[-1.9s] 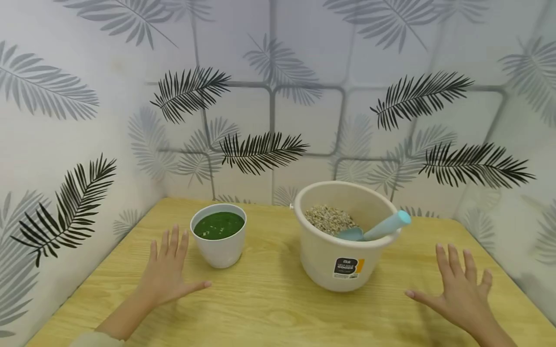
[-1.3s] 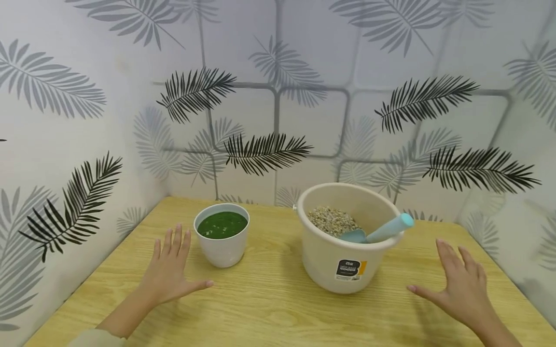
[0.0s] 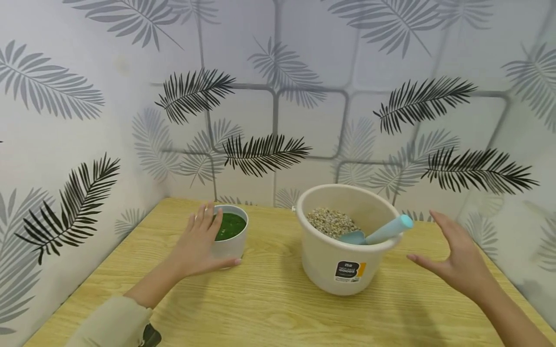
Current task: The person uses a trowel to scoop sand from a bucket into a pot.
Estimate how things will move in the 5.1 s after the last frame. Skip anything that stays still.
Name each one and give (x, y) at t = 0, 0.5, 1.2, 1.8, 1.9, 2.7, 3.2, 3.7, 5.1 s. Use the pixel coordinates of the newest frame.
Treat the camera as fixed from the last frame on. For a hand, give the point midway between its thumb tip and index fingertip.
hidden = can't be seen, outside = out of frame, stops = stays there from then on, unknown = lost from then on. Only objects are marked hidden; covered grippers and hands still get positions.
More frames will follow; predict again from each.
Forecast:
light blue plastic trowel: (374, 236) (374, 236) (374, 236) (372, 237) (372, 237) (372, 237) (370, 237) (368, 238) (362, 240)
left hand: (237, 229) (251, 226) (269, 222) (286, 218) (289, 217) (306, 212) stops
right hand: (408, 227) (403, 220) (385, 220) (371, 223) (370, 223) (372, 230) stops

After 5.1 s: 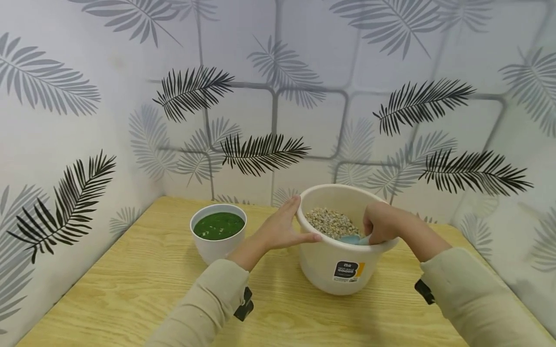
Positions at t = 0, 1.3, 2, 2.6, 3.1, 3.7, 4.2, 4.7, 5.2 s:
light blue plastic trowel: (361, 240) (351, 237) (348, 227) (356, 237) (352, 236) (349, 237) (348, 229) (347, 221) (348, 218)
right hand: (368, 232) (354, 233) (353, 227) (366, 231) (359, 235) (351, 232) (352, 226) (355, 221) (356, 218)

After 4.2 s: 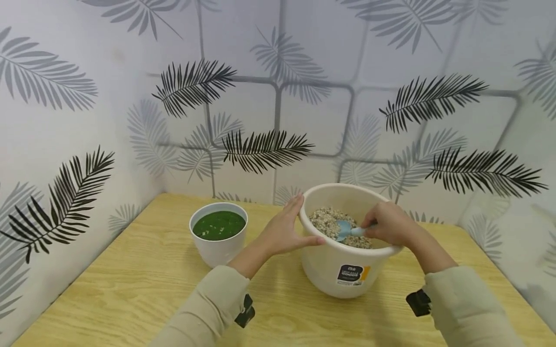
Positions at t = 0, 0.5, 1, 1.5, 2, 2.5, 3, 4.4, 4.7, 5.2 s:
light blue plastic trowel: (353, 230) (352, 221) (353, 218) (355, 218) (356, 218) (356, 221) stops
right hand: (357, 227) (360, 222) (361, 219) (364, 219) (366, 220) (368, 223) (370, 224) stops

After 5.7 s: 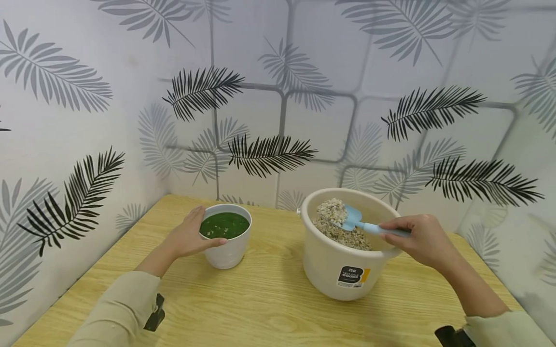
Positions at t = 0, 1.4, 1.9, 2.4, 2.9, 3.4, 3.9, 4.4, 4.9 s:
light blue plastic trowel: (361, 225) (342, 217) (328, 214) (309, 212) (290, 213) (269, 216) (254, 219) (249, 223) (250, 226)
right hand: (374, 228) (357, 222) (342, 218) (326, 218) (306, 217) (285, 217) (269, 220) (262, 224) (260, 224)

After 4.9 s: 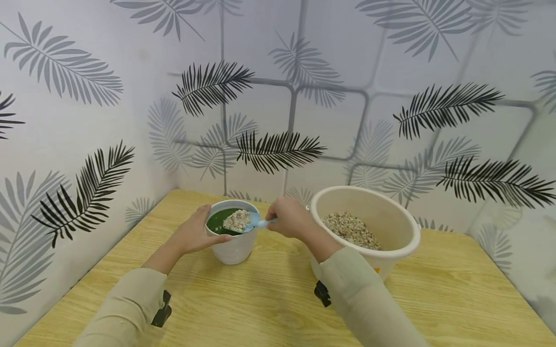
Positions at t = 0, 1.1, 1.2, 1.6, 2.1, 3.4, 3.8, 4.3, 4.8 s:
light blue plastic trowel: (258, 223) (258, 222) (258, 223) (260, 221) (258, 217) (259, 208) (261, 213) (252, 212) (248, 213)
right hand: (269, 221) (269, 220) (270, 220) (271, 220) (275, 208) (276, 205) (277, 210) (269, 210) (267, 214)

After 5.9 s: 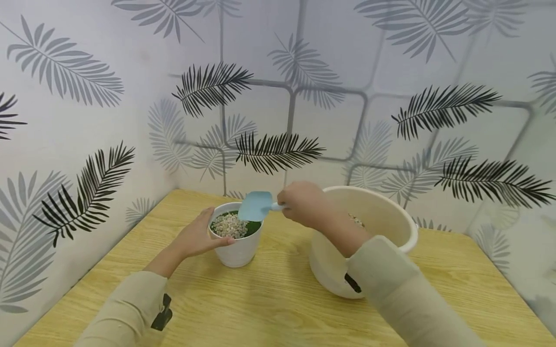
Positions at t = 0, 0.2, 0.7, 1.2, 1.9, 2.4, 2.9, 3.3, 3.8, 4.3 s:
light blue plastic trowel: (268, 205) (273, 204) (290, 201) (317, 201) (347, 206) (367, 211) (375, 220) (378, 225) (378, 235) (377, 243)
left hand: (229, 218) (229, 217) (229, 216) (245, 210) unknown
right hand: (288, 207) (292, 205) (308, 204) (335, 207) (364, 211) (380, 217) (387, 223) (389, 227) (388, 233) (386, 236)

